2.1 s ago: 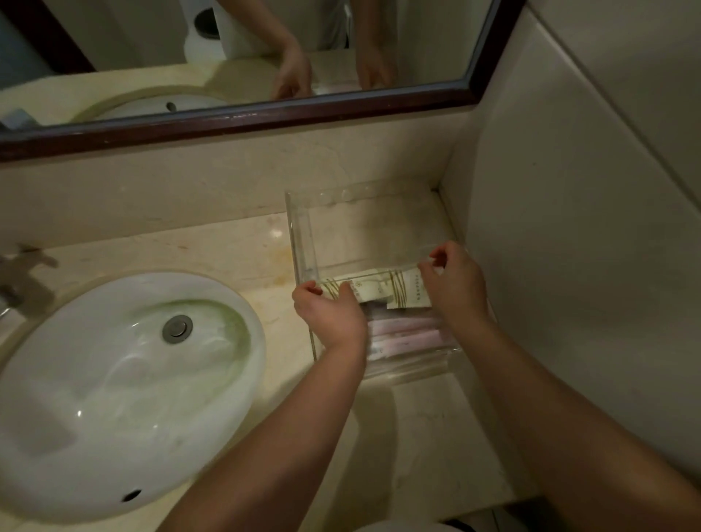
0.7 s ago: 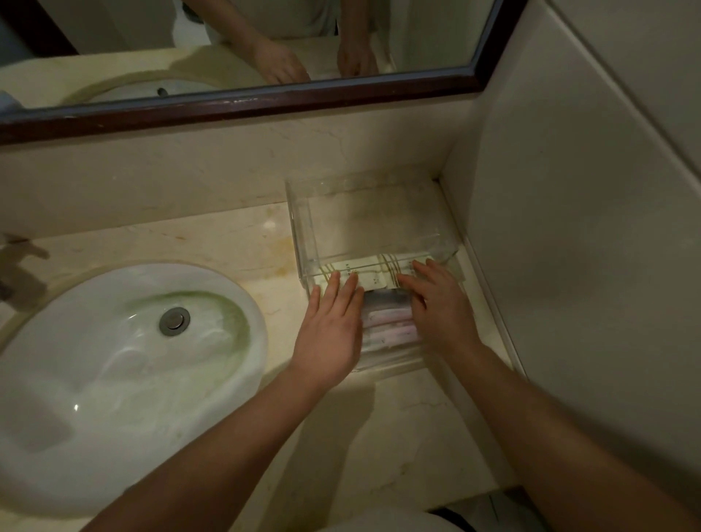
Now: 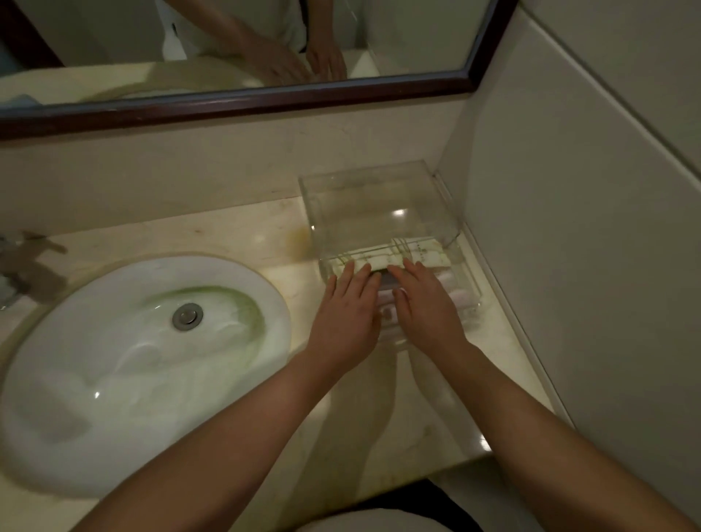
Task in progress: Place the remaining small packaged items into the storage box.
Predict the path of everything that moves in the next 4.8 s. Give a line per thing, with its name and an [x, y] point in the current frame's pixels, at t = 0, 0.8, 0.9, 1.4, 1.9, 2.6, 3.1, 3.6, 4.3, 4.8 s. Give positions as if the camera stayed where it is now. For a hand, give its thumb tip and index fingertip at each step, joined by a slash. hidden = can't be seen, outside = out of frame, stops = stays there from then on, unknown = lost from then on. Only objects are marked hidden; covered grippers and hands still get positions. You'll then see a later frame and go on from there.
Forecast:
cream striped sachet: hidden outside outside outside outside outside outside [278, 313] [373, 291] [384, 299]
cream striped sachet: hidden outside outside outside outside outside [115, 369] [374, 331] [456, 302] [442, 289]
left hand: [377, 309]/[375, 272] outside outside outside outside outside outside [258, 301]/[263, 299] [375, 273]/[370, 269] [398, 288]/[397, 268]
right hand: [400, 289]/[394, 266] outside outside outside outside outside [146, 386]/[142, 380] [392, 341]/[409, 325] [464, 295]/[461, 286] [431, 278]/[423, 260]

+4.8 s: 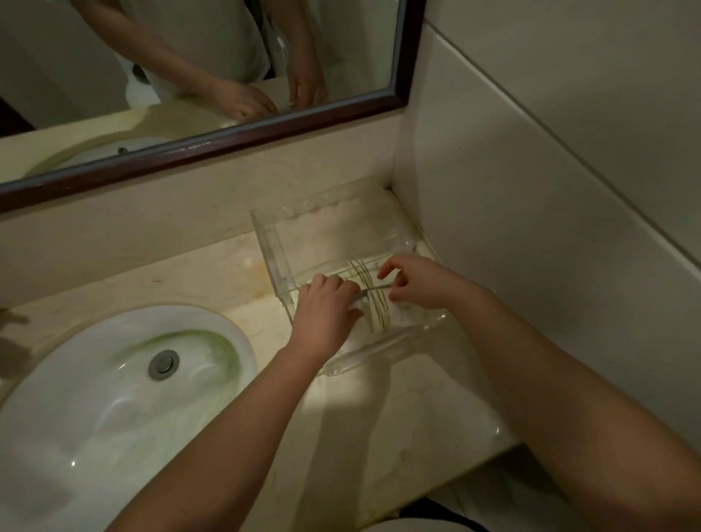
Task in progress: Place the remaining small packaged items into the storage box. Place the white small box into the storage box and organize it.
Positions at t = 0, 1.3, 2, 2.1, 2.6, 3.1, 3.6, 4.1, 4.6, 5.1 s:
cream striped sachet: [399, 308] [390, 312] hidden hidden hidden hidden [393, 295] stops
small white box: outside outside outside outside outside outside [248, 406] [373, 300] [357, 297] [359, 295]
left hand: [357, 312]/[355, 292] [358, 337]/[336, 297] outside outside outside outside [233, 404]/[227, 398] [363, 333]/[341, 296] [342, 327]/[335, 299] [310, 329]/[314, 343]
right hand: [389, 297]/[380, 280] [363, 320]/[371, 284] outside outside outside outside [274, 397]/[275, 401] [393, 300]/[392, 306] [370, 296]/[389, 294] [394, 298]/[421, 268]

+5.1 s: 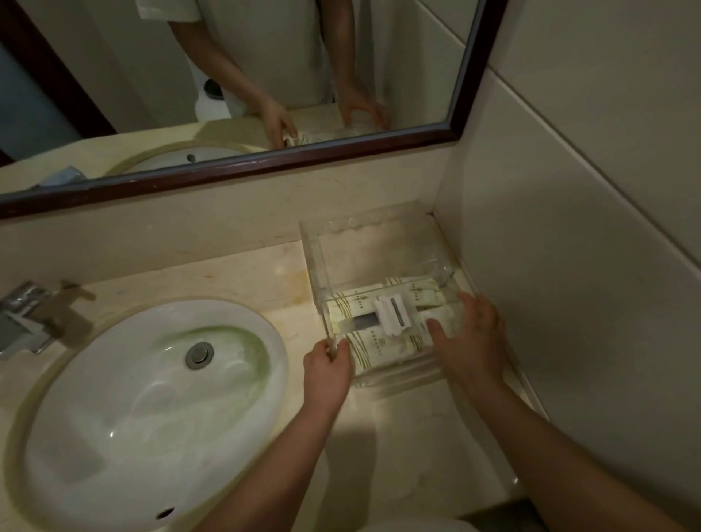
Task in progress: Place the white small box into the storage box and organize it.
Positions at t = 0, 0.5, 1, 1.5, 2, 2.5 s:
small white box: [394, 313] [387, 307] [393, 303] [383, 297] [376, 271] [376, 271]
clear storage box drawer: [396, 329] [395, 324] [390, 316] [389, 313] [385, 305] [378, 288]
left hand: [345, 339]/[347, 353] [333, 344]/[343, 359] [327, 327]/[330, 347] [327, 325]/[326, 342] [323, 322]/[326, 342] [360, 342]/[308, 289]
right hand: [430, 320]/[458, 295] [386, 316]/[394, 288] [418, 313]/[428, 289] [382, 317]/[386, 291] [431, 300]/[458, 282] [416, 324]/[444, 261]

